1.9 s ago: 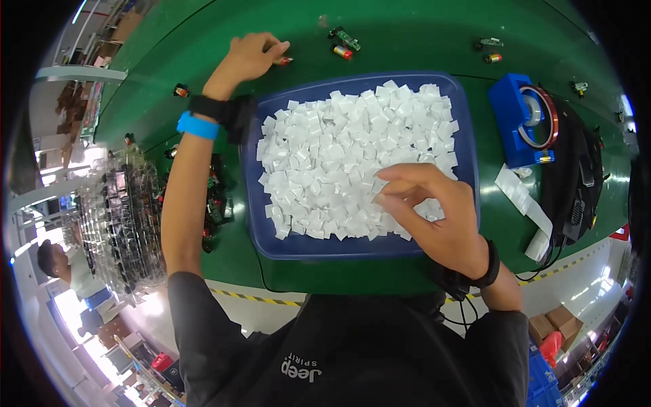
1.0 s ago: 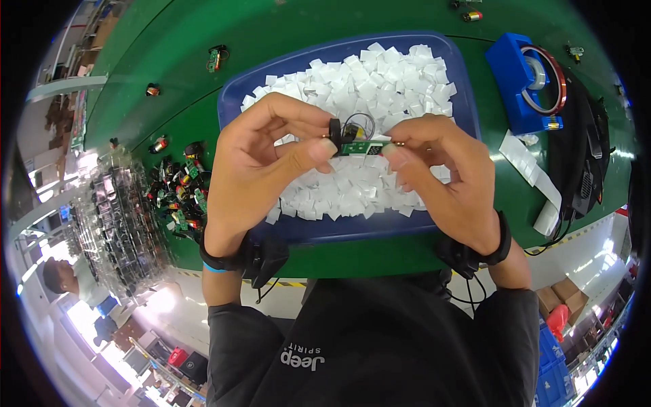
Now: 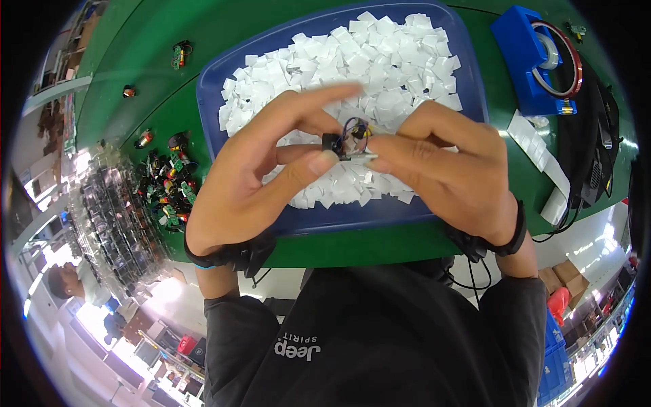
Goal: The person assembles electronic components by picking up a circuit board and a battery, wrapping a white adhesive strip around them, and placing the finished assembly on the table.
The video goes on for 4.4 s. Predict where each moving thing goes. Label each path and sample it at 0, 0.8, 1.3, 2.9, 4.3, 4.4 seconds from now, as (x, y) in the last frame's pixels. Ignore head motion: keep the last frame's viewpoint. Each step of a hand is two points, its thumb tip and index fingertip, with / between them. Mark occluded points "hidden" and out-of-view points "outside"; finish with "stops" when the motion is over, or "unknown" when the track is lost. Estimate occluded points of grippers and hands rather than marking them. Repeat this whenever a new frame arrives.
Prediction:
left hand: (345, 160)/(345, 133) (331, 163)/(335, 133) (330, 160)/(329, 137) (345, 162)/(367, 132) (356, 158)/(332, 109) (354, 159)/(334, 111)
right hand: (384, 171)/(375, 144) (379, 163)/(379, 159) (409, 117)/(417, 92) (387, 160)/(390, 148) (386, 152)/(402, 105) (387, 149)/(405, 109)

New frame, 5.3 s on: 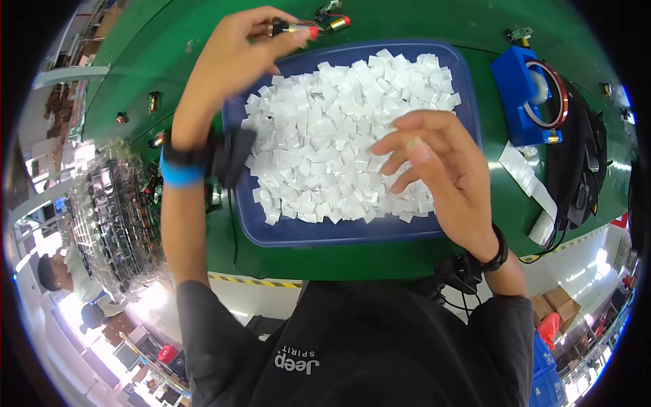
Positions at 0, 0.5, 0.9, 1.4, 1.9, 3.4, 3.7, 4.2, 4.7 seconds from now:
circuit board with battery: (294, 28) (230, 44) (181, 64) stops
circuit board with battery: (333, 17) (316, 21) (373, 140) (372, 138) (371, 142) (365, 156) (370, 152) (375, 142) (378, 152)
white adhesive pad: hidden (380, 164) (398, 142) (393, 146) (387, 150) hidden hidden hidden hidden
left hand: (302, 36)/(300, 29) (306, 31)/(309, 15) (362, 161)/(366, 106) (360, 160)/(375, 130) (366, 178)/(368, 143) (361, 173)/(375, 143) (367, 182)/(377, 148) (374, 162)/(372, 123) (373, 179)/(375, 145)
right hand: (412, 147)/(403, 126) (401, 160)/(394, 146) (401, 159)/(395, 136) (396, 167)/(397, 153) (401, 157)/(403, 143) (397, 179)/(392, 166) (406, 165)/(401, 153) (395, 176)/(408, 135) (400, 171)/(404, 129)

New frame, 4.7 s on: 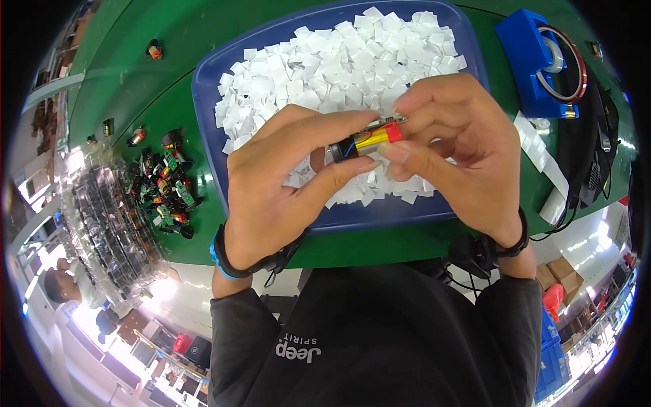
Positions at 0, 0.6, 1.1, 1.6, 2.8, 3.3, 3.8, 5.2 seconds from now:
circuit board with battery: (366, 139) (378, 154) outside outside stops
circuit board with battery: outside outside outside outside (359, 124) (361, 146) (346, 123) (369, 157)
left hand: (365, 162)/(364, 121) (365, 160)/(379, 142) outside outside (318, 157)/(338, 151) (346, 161)/(349, 136) (329, 134)/(329, 106) (345, 173)/(364, 139)
right hand: (397, 153)/(399, 100) (383, 187)/(384, 137) (380, 165)/(376, 99) (382, 150)/(374, 98) (388, 142)/(384, 128) (380, 167)/(379, 148) (414, 126)/(403, 101) (392, 176)/(383, 171)

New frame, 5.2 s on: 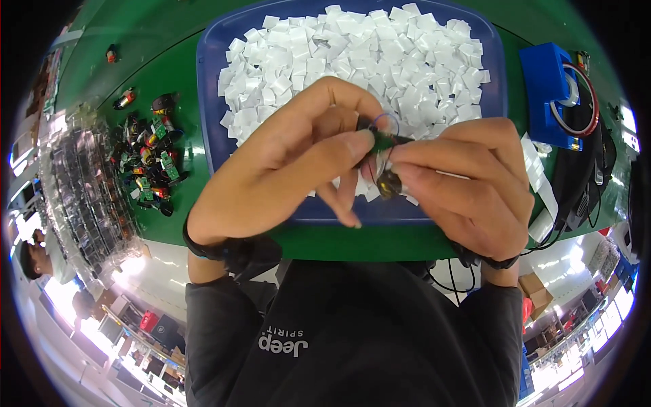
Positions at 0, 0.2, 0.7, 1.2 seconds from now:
circuit board with battery: (384, 153) (376, 146) (379, 134) (382, 143)
left hand: (367, 167)/(389, 133) (356, 163)/(383, 127) (368, 160)/(371, 110) (375, 179)/(370, 111)
right hand: (409, 176)/(412, 171) (405, 180)/(401, 165) (427, 162)/(445, 129) (412, 174)/(441, 132)

